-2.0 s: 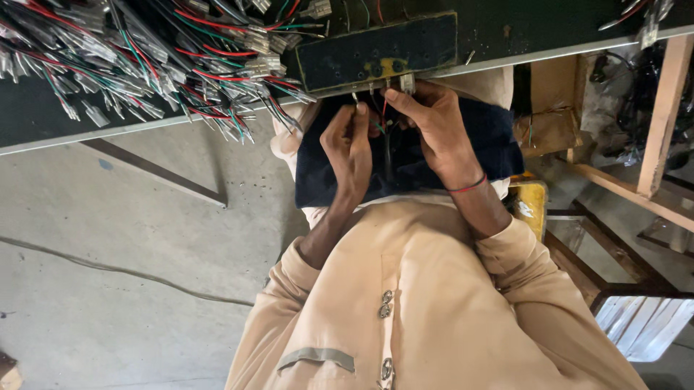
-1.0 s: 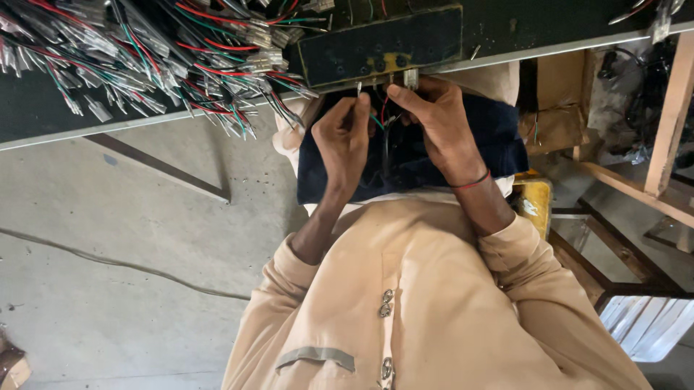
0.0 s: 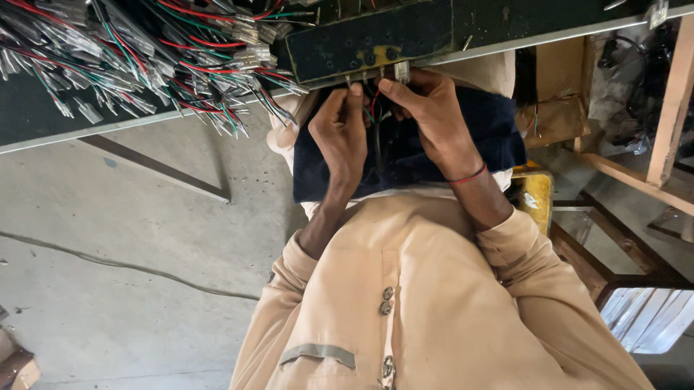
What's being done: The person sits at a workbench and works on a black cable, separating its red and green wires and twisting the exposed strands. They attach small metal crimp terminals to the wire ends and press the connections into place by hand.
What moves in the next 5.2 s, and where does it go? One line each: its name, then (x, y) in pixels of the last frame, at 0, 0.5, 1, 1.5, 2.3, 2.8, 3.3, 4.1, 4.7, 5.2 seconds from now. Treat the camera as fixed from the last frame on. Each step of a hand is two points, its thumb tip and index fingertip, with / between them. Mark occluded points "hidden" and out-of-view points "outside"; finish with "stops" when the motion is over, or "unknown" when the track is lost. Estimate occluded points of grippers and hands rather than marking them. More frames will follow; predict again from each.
black cable with red and green wires: (377, 130) (382, 131) (380, 132) (376, 132) (373, 123) (353, 140) (352, 138) (368, 128) (371, 116) (356, 126)
small metal tool with dark grip: hidden hidden hidden hidden hidden hidden hidden (465, 111) (432, 140) (430, 76)
left hand: (358, 83)/(360, 102) (358, 89)/(365, 96) (361, 84)/(368, 93) (358, 81)/(365, 94) (405, 143)/(399, 128) (471, 151)/(450, 132) (457, 153)/(443, 146) (451, 153)/(444, 149) (448, 153)/(438, 152) (443, 126)/(439, 110)
right hand: (385, 84)/(381, 87) (385, 84)/(380, 86) (385, 84)/(380, 89) (384, 83)/(380, 95) (447, 118)/(428, 100) (497, 132)/(481, 117) (484, 150)/(474, 126) (465, 117)/(471, 108) (448, 134)/(443, 125) (442, 96)/(450, 77)

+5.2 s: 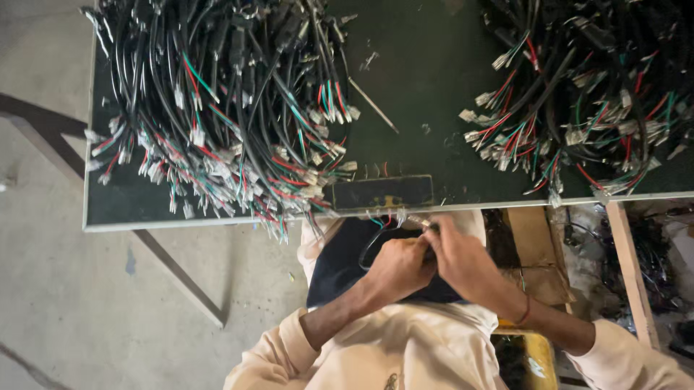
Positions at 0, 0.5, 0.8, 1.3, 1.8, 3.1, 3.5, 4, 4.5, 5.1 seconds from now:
black cable with red and green wires: (367, 251) (346, 240) (312, 200) hidden hidden hidden hidden hidden hidden hidden
black cable with red and green wires: hidden hidden hidden hidden hidden (413, 253) (417, 263) (412, 269) (391, 258) (401, 271)
small metal tool with dark grip: (423, 223) (357, 266) (315, 293) hidden hidden hidden hidden hidden hidden hidden
left hand: (433, 259)/(430, 247) (362, 243)/(363, 241) (300, 219)/(308, 222) (218, 87)/(205, 38) (396, 235)/(393, 205) (398, 243)/(411, 246) (413, 260)/(418, 259) (422, 279)/(417, 249) (385, 239)/(389, 239) (394, 249)/(402, 255)
right hand: (432, 237)/(437, 226) (348, 336)/(337, 326) (329, 322)/(328, 299) (470, 187)/(466, 162) (546, 115)/(554, 100) (439, 260)/(440, 229) (464, 231)/(469, 216) (439, 230)/(436, 235) (428, 244)/(417, 233) (413, 249)/(412, 241)

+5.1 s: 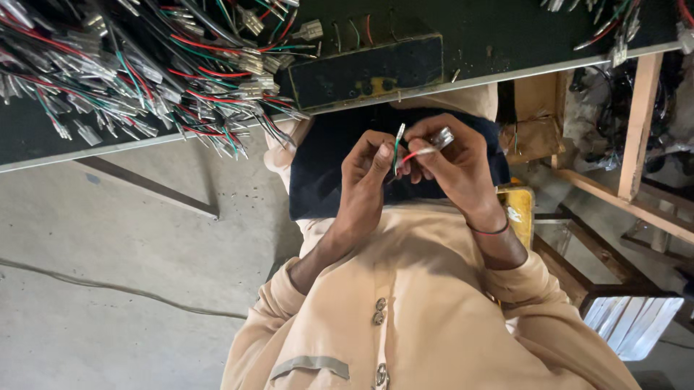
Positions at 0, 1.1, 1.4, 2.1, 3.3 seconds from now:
left hand: (386, 147)/(395, 151) (376, 134)/(380, 128) (371, 129)/(375, 128) (371, 129)/(375, 132) (379, 121)/(386, 118)
right hand: (411, 146)/(408, 134) (406, 119)/(397, 122) (401, 105)/(392, 111) (403, 101)/(388, 106) (401, 112)/(391, 114)

